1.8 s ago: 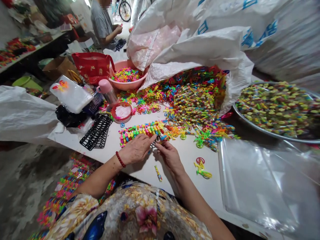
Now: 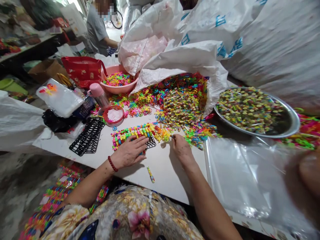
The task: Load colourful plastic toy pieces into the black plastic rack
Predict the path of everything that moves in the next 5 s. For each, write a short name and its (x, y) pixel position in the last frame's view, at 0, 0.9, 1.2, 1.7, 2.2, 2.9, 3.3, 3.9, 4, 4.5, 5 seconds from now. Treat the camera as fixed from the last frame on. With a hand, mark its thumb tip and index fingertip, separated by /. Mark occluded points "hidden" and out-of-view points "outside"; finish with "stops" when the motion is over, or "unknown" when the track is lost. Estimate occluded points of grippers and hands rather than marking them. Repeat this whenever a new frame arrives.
yellow plastic toy piece: (171, 137) (146, 148) (147, 149) (143, 153) (143, 153) (143, 153) (143, 153) hidden hidden hidden hidden
orange plastic toy piece: (164, 134) (164, 134) (164, 134) (164, 134) (162, 144) (151, 142) (149, 148) (145, 149) (146, 147) (146, 148) hidden
left hand: (145, 157)/(148, 148) (144, 157)/(149, 140) (145, 158)/(150, 143) (145, 157)/(150, 143) (143, 160)/(147, 148) (143, 157)/(147, 145) (143, 157)/(147, 140) (143, 158)/(148, 141) (143, 158)/(148, 141) (143, 158)/(148, 143) (143, 156)/(150, 149)
right hand: (173, 139)/(171, 139) (144, 147)/(140, 144) (150, 145)/(144, 143) (165, 128)/(160, 126) (167, 141)/(164, 140) (153, 149)/(152, 150) (145, 149)/(145, 151) (144, 150)/(140, 149) (144, 149)/(140, 148) (144, 148)/(140, 148) (159, 133)/(155, 133)

